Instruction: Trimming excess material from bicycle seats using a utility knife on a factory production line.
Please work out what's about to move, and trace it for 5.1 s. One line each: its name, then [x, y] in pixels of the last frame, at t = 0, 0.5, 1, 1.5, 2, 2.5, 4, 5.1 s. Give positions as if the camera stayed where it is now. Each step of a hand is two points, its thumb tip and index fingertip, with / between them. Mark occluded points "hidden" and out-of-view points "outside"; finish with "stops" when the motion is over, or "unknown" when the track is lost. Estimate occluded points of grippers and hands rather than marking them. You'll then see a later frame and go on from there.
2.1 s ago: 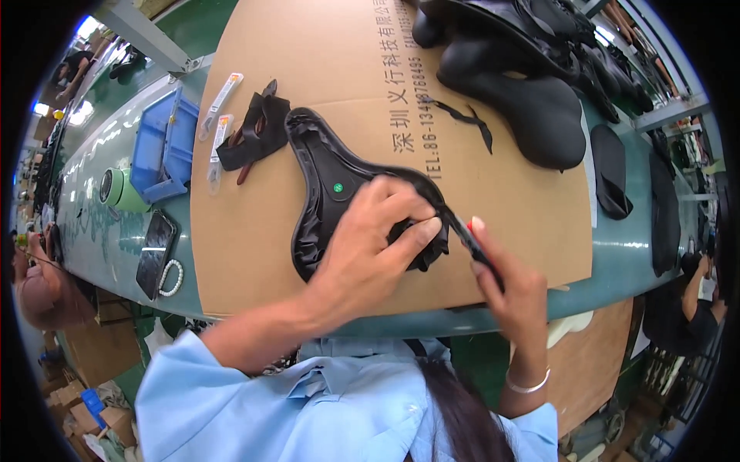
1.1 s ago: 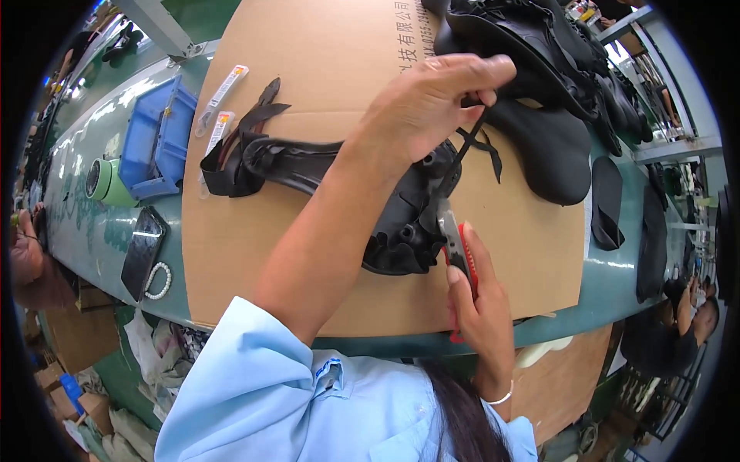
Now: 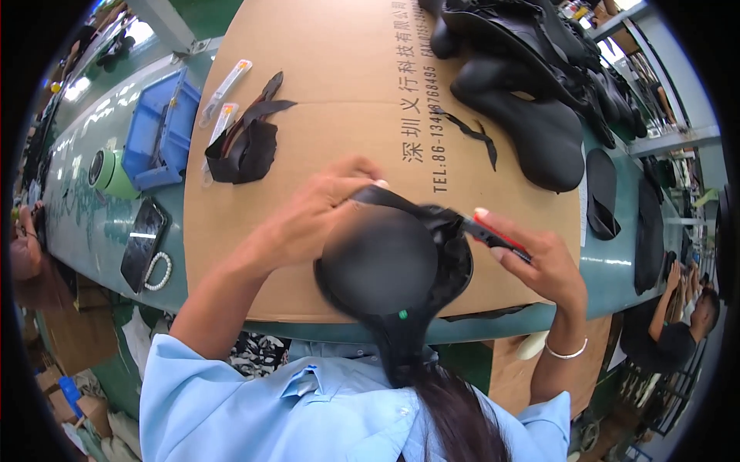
red utility knife: [497, 239] [479, 310] [495, 310] [580, 222] [524, 257] [508, 252] [471, 233] [491, 288]
black bicycle seat: [393, 277] [395, 298] [394, 291] [297, 25] outside outside outside hidden
black bicycle seat: [515, 40] [515, 40] [515, 40] [515, 40] [502, 35] [410, 181] [397, 188] [407, 178]
black bicycle seat cover strip: [387, 198] [386, 149] [369, 74] [301, 195] stops
left hand: [386, 184]/[378, 196] [350, 15]/[339, 60] [367, 94]/[350, 74] [250, 23]/[272, 28] outside/[428, 2] [359, 156]/[335, 126] [433, 214]/[421, 215] [468, 243]/[455, 241]
right hand: [496, 251]/[483, 208] [475, 331]/[488, 284] [454, 325]/[489, 290] [554, 216]/[570, 200] [506, 256]/[519, 241] [498, 260]/[506, 244] [471, 259]/[481, 213] [494, 312]/[499, 271]

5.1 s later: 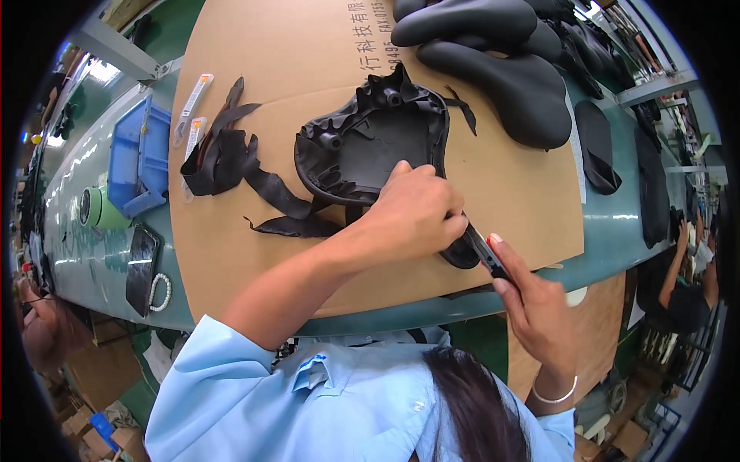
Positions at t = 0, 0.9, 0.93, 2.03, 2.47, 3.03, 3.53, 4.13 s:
red utility knife: [490, 259] [469, 250] [465, 247] [486, 254] [420, 289] [488, 169] [497, 251] [480, 304]
black bicycle seat: [387, 156] [391, 153] [391, 153] [388, 174] [389, 169] [386, 218] [383, 211] [396, 205]
left hand: [459, 215]/[445, 214] [416, 197]/[409, 192] [416, 197]/[410, 193] [450, 177]/[440, 172] [461, 113]/[459, 117] [298, 203]/[288, 198] [445, 234]/[432, 234] [412, 211]/[414, 227]
right hand: [497, 284]/[496, 240] [477, 273]/[480, 230] [476, 270]/[475, 227] [494, 242]/[485, 208] [426, 295]/[413, 244] [457, 189]/[466, 173] [495, 268]/[508, 225] [475, 315]/[488, 267]

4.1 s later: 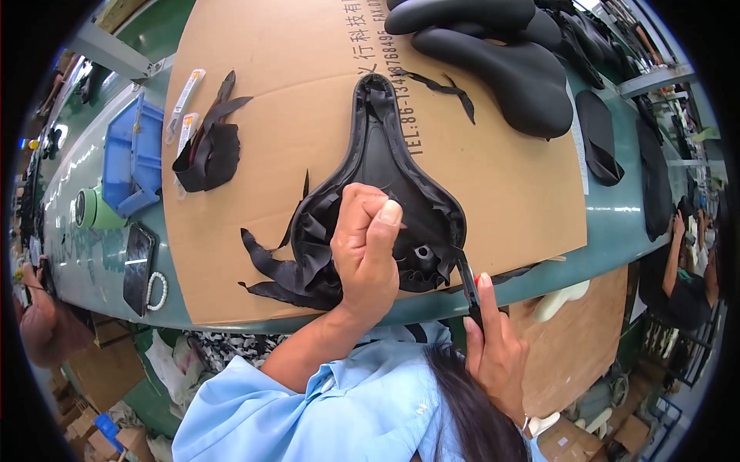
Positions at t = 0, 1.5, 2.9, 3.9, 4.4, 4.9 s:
red utility knife: [473, 298] [457, 215] [421, 244] [484, 261] [474, 305] [566, 148]
black bicycle seat: [377, 202] [347, 185] [332, 154] [396, 279] [400, 265] [171, 20]
black bicycle seat cover strip: hidden [405, 174] [384, 117] [360, 92] [95, 78] [218, 129]
left hand: [393, 207]/[397, 223] [393, 140]/[386, 127] [401, 100]/[390, 102] outside/[294, 42] [151, 89]/[162, 87] [196, 46]/[217, 39]
right hand: [469, 310]/[479, 259] [467, 234]/[451, 187] [414, 259]/[428, 211] [493, 291]/[489, 239] [471, 316]/[487, 283] [550, 147]/[559, 135]

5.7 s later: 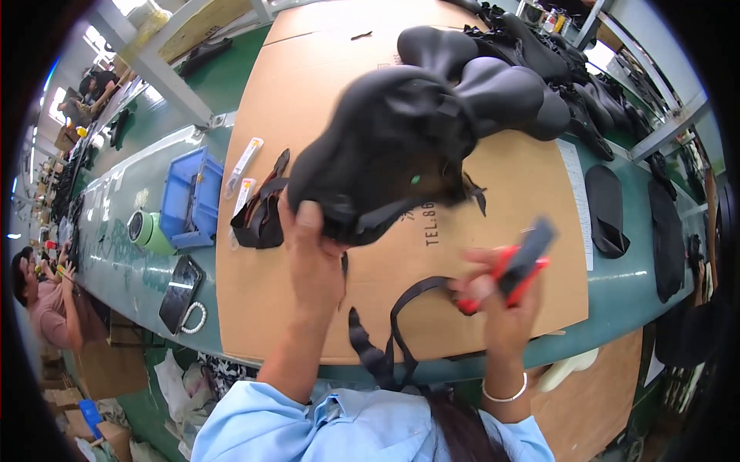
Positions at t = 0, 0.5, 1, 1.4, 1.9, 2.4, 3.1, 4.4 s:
red utility knife: [515, 271] [495, 299] [459, 274] [494, 340] [486, 355] [500, 337] [514, 329] [509, 301]
black bicycle seat: [387, 150] [402, 253] [398, 258] [399, 257] [405, 242] [406, 246] [406, 244] [413, 260]
left hand: [314, 202]/[311, 176] [439, 252]/[420, 259] [431, 261]/[418, 266] [429, 258]/[425, 263] [467, 287]/[453, 295] [421, 298]/[421, 290] [425, 288]/[420, 286] [445, 245]/[443, 235]
right hand: [478, 279]/[490, 254] [480, 312]/[491, 296] [465, 303]/[465, 259] [495, 351]/[486, 317] [485, 372]/[497, 334] [491, 349]/[514, 316] [531, 345]/[500, 316] [503, 308]/[517, 279]

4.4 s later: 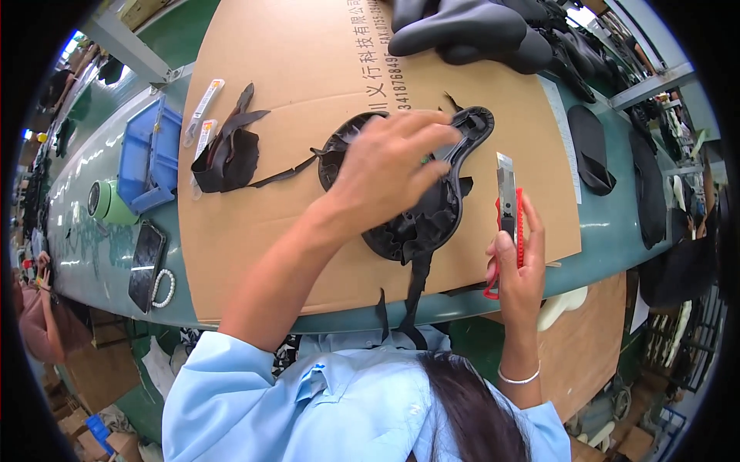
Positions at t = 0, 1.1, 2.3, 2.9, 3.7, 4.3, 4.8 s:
red utility knife: [509, 225] [487, 254] [463, 200] [475, 272] [455, 209] [449, 233] [450, 225]
black bicycle seat: [399, 185] [403, 169] [357, 212] [361, 216] [349, 194] [360, 178] [351, 158]
black bicycle seat cover strip: hidden hidden hidden hidden [410, 125] [381, 67] [426, 148]
left hand: [437, 161]/[434, 151] [434, 165]/[425, 174] [421, 209]/[398, 208] [404, 212]/[402, 229] [390, 34]/[394, 68] [372, 8]/[391, 15] [416, 133]/[399, 132]
right hand: [505, 232]/[514, 203] [494, 268]/[493, 224] [468, 213]/[467, 197] [476, 293]/[466, 247] [453, 224]/[463, 176] [452, 242]/[454, 195] [442, 233]/[441, 197]

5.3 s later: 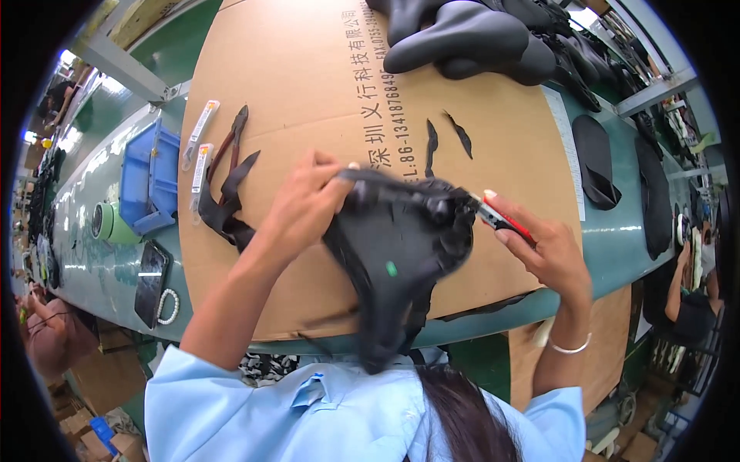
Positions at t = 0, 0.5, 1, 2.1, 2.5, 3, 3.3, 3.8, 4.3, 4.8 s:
red utility knife: [504, 225] [474, 297] [468, 330] [520, 258] [485, 247] [413, 213] [435, 218] [439, 244] [469, 320] [484, 321]
black bicycle seat: [393, 254] [388, 308] [162, 10] [162, 10] [162, 10] [162, 10] hidden hidden hidden hidden
black bicycle seat: [468, 35] [468, 35] [468, 35] [476, 26] [360, 178] [350, 209] [354, 212] [351, 216] [343, 226] [367, 230]
black bicycle seat cover strip: [376, 179] [358, 143] [189, 68] [276, 132] stops
left hand: [350, 170]/[343, 198] [314, 3]/[314, 53] [229, 89]/[206, 68] [437, 71]/[414, 45] [425, 223]/[437, 239] [394, 201]/[381, 211] [411, 217]/[394, 227] [394, 225]/[386, 230] [371, 207]/[378, 211] [386, 283]/[383, 271]
right hand: [505, 234]/[497, 193] [492, 328]/[481, 280] [450, 344]/[492, 305] [493, 259]/[522, 235] [460, 265]/[493, 229] [419, 245]/[441, 200] [417, 242]/[432, 209] [447, 271]/[435, 228] [472, 340]/[469, 297] [474, 332]/[496, 297]

